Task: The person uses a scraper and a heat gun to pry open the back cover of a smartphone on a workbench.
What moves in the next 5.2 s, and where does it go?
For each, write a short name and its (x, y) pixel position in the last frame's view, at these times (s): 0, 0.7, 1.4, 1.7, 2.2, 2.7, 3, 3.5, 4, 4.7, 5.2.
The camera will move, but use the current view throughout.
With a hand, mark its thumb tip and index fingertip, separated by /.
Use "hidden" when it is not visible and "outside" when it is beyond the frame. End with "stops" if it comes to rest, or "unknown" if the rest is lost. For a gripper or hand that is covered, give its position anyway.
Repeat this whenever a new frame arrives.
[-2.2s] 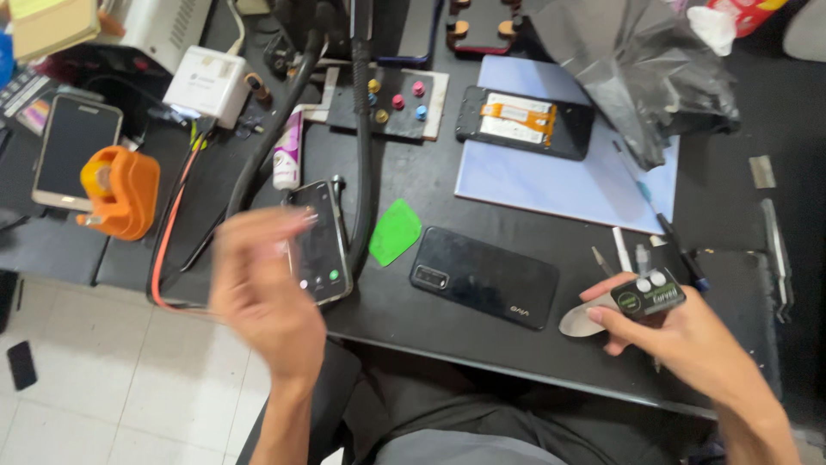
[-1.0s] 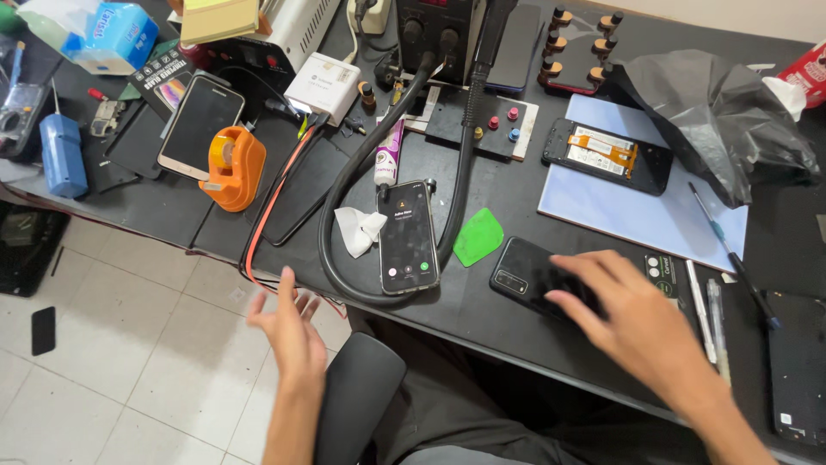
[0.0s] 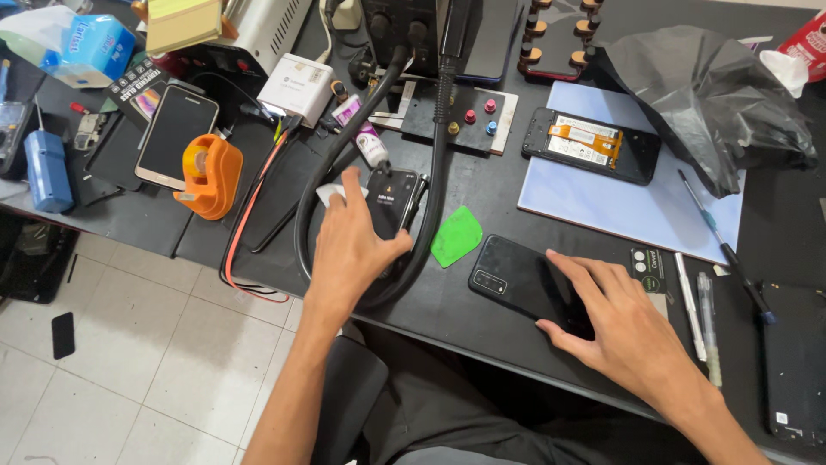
dark Vivo smartphone: (536, 284) (554, 274) (561, 289) stops
black heat gun with hose: (457, 26) (457, 26) (457, 26) (457, 26) (457, 26) (457, 26) (457, 26) (457, 26) outside (676, 267) (627, 236)
smartphone with lit screen in clear case: (388, 213) (373, 194) (364, 204) stops
left hand: (406, 234)/(352, 167) (387, 214)/(362, 155) (420, 72)/(406, 15) (421, 74)/(403, 20) (422, 75)/(402, 21) (424, 75)/(403, 24) (424, 75)/(401, 23) (452, 30)/(435, 38) (542, 6)/(515, 5) (631, 378)/(657, 338) (648, 276)/(608, 170)
right hand: (546, 329)/(555, 252) (556, 307)/(554, 236) (486, 178)/(486, 134) (488, 163)/(489, 120) (514, 172)/(515, 124) (540, 184)/(545, 138) (544, 189)/(548, 143) (547, 195)/(552, 148) (582, 203)/(595, 144) (639, 285)/(666, 234) (644, 265)/(657, 200)

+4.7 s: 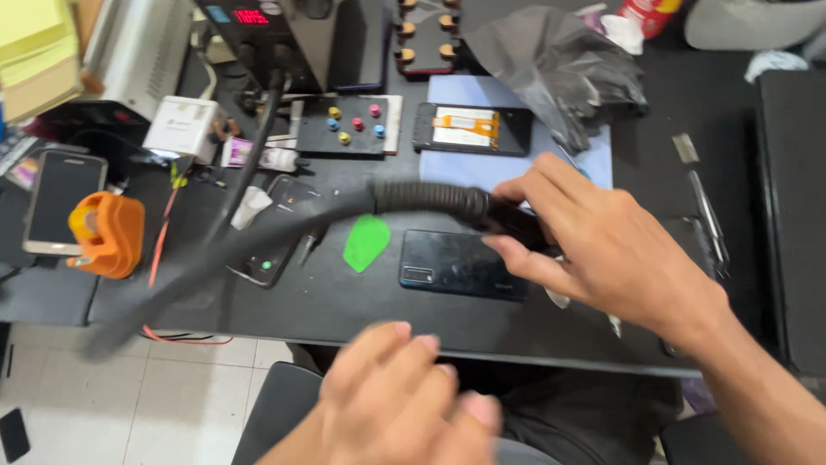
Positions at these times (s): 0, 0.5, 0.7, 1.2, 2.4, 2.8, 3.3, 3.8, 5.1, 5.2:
metal scraper with black label: (558, 292) (558, 292) (558, 292) (558, 292) (558, 292) (558, 292) (558, 292) (623, 244) (596, 234) (596, 232)
black heat gun with hose: (519, 226) (463, 210) (405, 197) (454, 219) (141, 168) (301, 174) (500, 194) (543, 200) (353, 310) (355, 304)
left hand: (467, 336)/(459, 297) (495, 240)/(429, 157) (454, 205)/(407, 159) (484, 222)/(464, 199) (200, 189)/(154, 151) (349, 208)/(322, 155) (529, 217)/(519, 164) (568, 217)/(558, 186) (393, 300)/(391, 264) (398, 293)/(399, 256)
right hand: (494, 250)/(504, 199) (468, 234)/(467, 174) (541, 213)/(551, 182) (545, 272)/(569, 239) (280, 307)/(286, 257) (520, 284)/(535, 269) (569, 281)/(598, 256) (586, 249)/(588, 242) (564, 245)/(570, 234) (563, 245)/(568, 236)

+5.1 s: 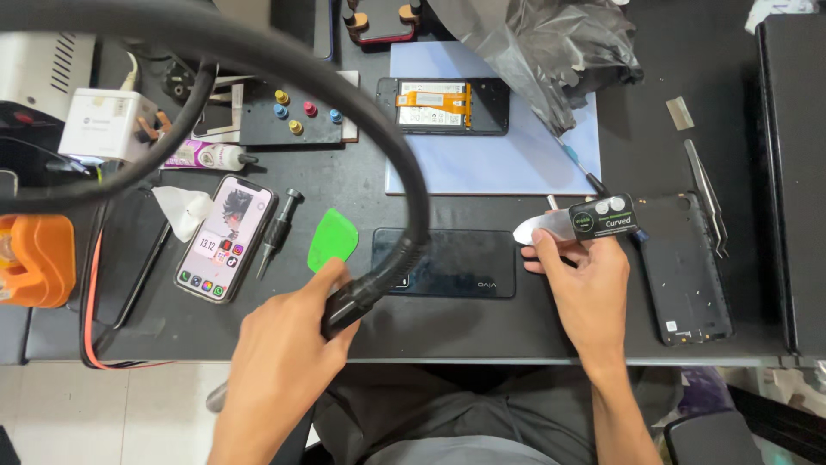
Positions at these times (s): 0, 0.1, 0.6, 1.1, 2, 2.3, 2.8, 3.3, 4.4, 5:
metal scraper with black label: (576, 223) (575, 221) (572, 222) (572, 232) (596, 231) stops
black heat gun with hose: (303, 337) (307, 328) (313, 322) (311, 323) (508, 210) (528, 217) (538, 220) (522, 228) (535, 226) (508, 192)
left hand: (350, 318)/(344, 277) (356, 307)/(354, 264) (386, 301)/(366, 234) (384, 296)/(371, 231) (565, 215)/(536, 191) (559, 221)/(546, 205) (562, 240)/(567, 200) (550, 249)/(538, 238) (559, 257)/(558, 229) (536, 219)/(540, 176)
right hand: (540, 234)/(546, 219) (539, 235)/(545, 221) (538, 237)/(554, 211) (557, 237)/(582, 203) (590, 246)/(589, 221) (597, 244)/(589, 224) (595, 243)/(587, 223) (591, 322)/(592, 304) (633, 224)/(634, 214) (627, 226)/(631, 216)

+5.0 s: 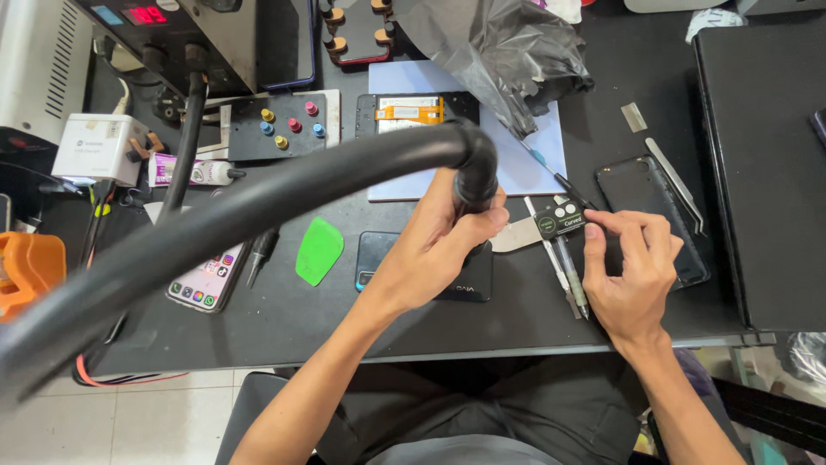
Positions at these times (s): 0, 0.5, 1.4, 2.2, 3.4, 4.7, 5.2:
black heat gun with hose: (472, 196) (517, 233) (487, 209) (476, 211) (523, 239) (505, 233) (469, 208)
left hand: (498, 219)/(499, 181) (538, 257)/(546, 211) (508, 234)/(513, 186) (508, 227)/(499, 218) (540, 271)/(546, 234) (530, 259)/(522, 253) (498, 225)/(491, 221)
right hand: (590, 227)/(592, 218) (592, 227)/(594, 220) (587, 230)/(588, 221) (586, 228)/(589, 216) (568, 235)/(573, 217) (572, 221)/(570, 209) (570, 223)/(569, 210)

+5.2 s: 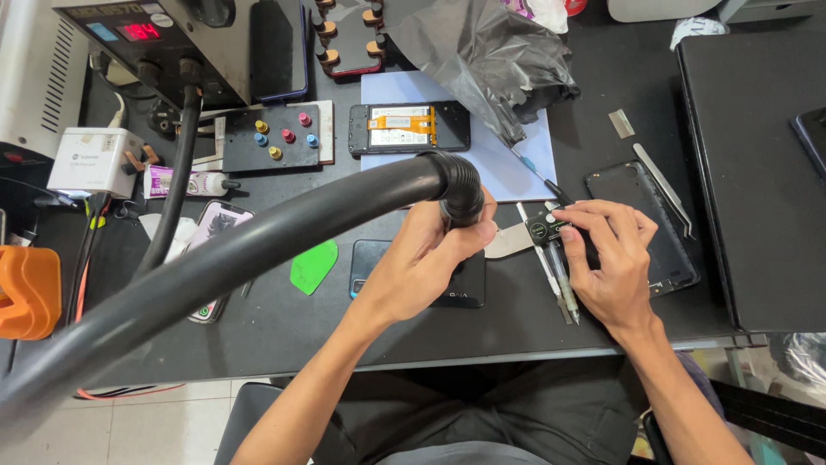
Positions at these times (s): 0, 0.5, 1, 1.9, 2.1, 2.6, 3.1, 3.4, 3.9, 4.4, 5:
metal scraper with black label: (527, 235) (527, 235) (527, 235) (527, 235) (527, 235) (527, 235) (508, 248) (489, 253) (475, 256) (486, 266) (485, 269)
black heat gun with hose: (461, 214) (470, 210) (471, 211) (473, 220) (469, 223) (516, 253) (365, 319) (327, 324) (331, 308) stops
left hand: (489, 230)/(483, 226) (497, 231)/(485, 208) (493, 233)/(497, 200) (505, 238)/(491, 231) (502, 237)/(485, 216) (544, 283)/(535, 277) (432, 306)/(404, 280) (409, 325)/(389, 248) (417, 319)/(390, 245) stops
right hand: (562, 227)/(561, 215) (562, 228)/(560, 214) (562, 228)/(560, 214) (563, 226)/(561, 214) (563, 227)/(561, 215) (564, 229)/(563, 214) (517, 263)/(513, 231) (506, 266)/(502, 238) (506, 272)/(499, 244) (504, 279)/(500, 249) (505, 286)/(497, 257)

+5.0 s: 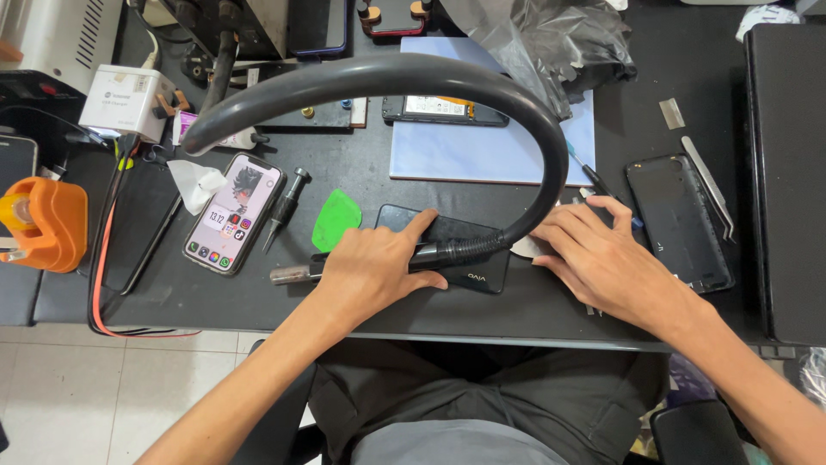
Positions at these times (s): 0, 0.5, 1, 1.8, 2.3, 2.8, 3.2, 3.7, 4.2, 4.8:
metal scraper with black label: (534, 245) (541, 255) (528, 339) (511, 372) (505, 373) (493, 382) (524, 336) (543, 302) stops
dark Vivo smartphone: (443, 249) (441, 253) (429, 281) (430, 291) (430, 287) (429, 289) (440, 277) (443, 263) (454, 252) (454, 252)
black heat gun with hose: (359, 265) (357, 264) (340, 280) (347, 284) (350, 283) (350, 284) (364, 281) (375, 261) (497, 224) (549, 225)
left hand: (443, 288)/(430, 211) (437, 291)/(428, 215) (411, 321)/(441, 244) (415, 334)/(446, 256) (415, 333)/(445, 255) (414, 332)/(445, 257) (437, 323)/(447, 241) (466, 273)/(423, 221) (586, 199)/(524, 235) (617, 215)/(558, 240)
right hand: (539, 268)/(535, 237) (535, 269)/(534, 231) (514, 348)/(533, 320) (504, 356)/(497, 382) (497, 356)/(490, 382) (487, 362)/(475, 384) (507, 343)/(513, 347) (534, 329)/(553, 287) (593, 323)/(595, 306) (618, 320)/(620, 307)

